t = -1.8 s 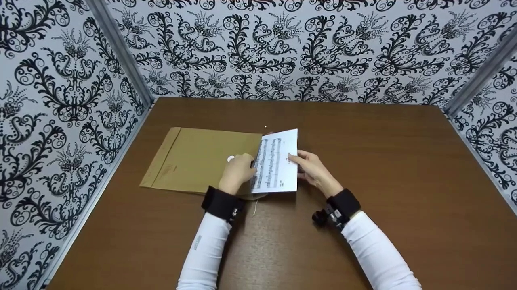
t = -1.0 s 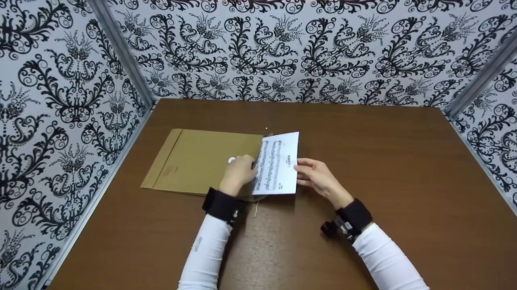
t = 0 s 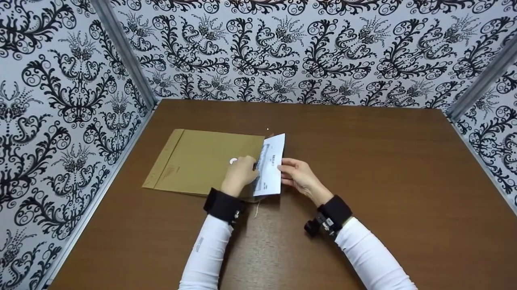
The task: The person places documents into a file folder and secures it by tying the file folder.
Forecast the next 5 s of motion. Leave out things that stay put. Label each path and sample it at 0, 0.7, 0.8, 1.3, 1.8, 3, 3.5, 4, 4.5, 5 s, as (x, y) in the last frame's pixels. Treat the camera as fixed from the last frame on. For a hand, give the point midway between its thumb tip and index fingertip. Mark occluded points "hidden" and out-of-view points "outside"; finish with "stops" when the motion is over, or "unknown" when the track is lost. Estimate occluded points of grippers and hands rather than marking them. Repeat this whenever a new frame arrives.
white sheet music document: (270, 167) (267, 167) (266, 167) (263, 168) (262, 168) (256, 169) hidden hidden hidden hidden
right hand: (278, 166) (274, 168) (273, 168) (268, 170) (264, 171) (254, 172) (253, 171) (252, 171) (257, 172) (262, 175)

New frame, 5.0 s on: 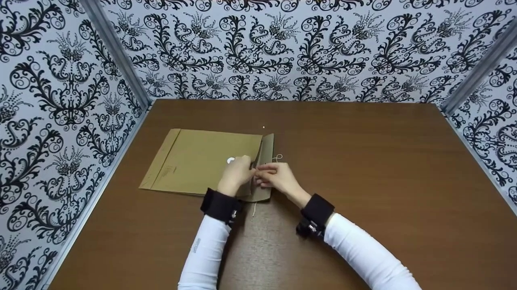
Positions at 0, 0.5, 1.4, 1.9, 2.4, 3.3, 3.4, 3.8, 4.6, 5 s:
brown string-tie file folder: (205, 163) (206, 163) (206, 164) (206, 164) (206, 163) (206, 164) (205, 164) (206, 164) (206, 165) (215, 172)
left hand: (253, 172) (255, 174) (254, 179) (249, 182) (241, 174) (244, 160) (246, 158) (252, 157) (253, 149) (257, 151)
right hand: (259, 173) (268, 171) (268, 181) (260, 187) (253, 191) (253, 196) (253, 196) (254, 198) (256, 199) (270, 199)

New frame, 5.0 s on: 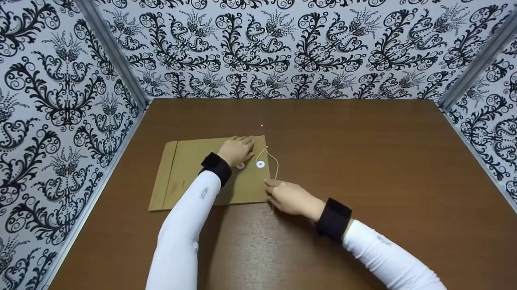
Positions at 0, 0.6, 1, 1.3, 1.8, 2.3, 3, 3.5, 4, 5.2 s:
brown string-tie file folder: (213, 171) (231, 179) (250, 191) (262, 194) (281, 197) (290, 195) stops
left hand: (256, 149) (261, 151) (265, 153) (268, 157) (270, 165) (270, 168) (272, 169) (281, 157) (285, 150) (282, 153)
right hand: (269, 197) (290, 185) (306, 173) (310, 167) (309, 161) stops

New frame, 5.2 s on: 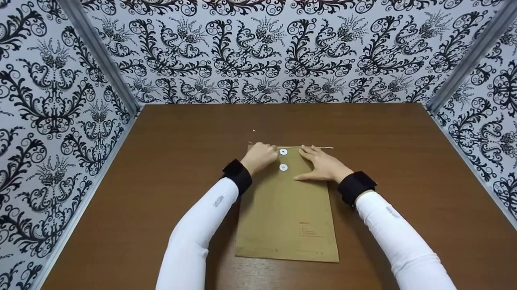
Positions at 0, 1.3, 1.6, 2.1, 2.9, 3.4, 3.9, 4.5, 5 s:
left hand: (274, 158) (264, 180) (263, 193) (270, 213) (294, 217) (307, 226) (283, 187) (275, 173) (278, 172)

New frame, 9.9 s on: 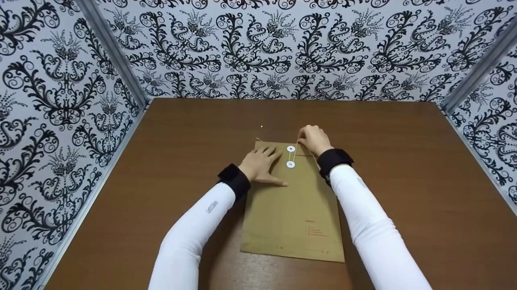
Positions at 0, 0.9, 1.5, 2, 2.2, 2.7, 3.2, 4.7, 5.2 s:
right hand: (300, 142) (292, 143) (302, 150) (309, 163) (311, 165) stops

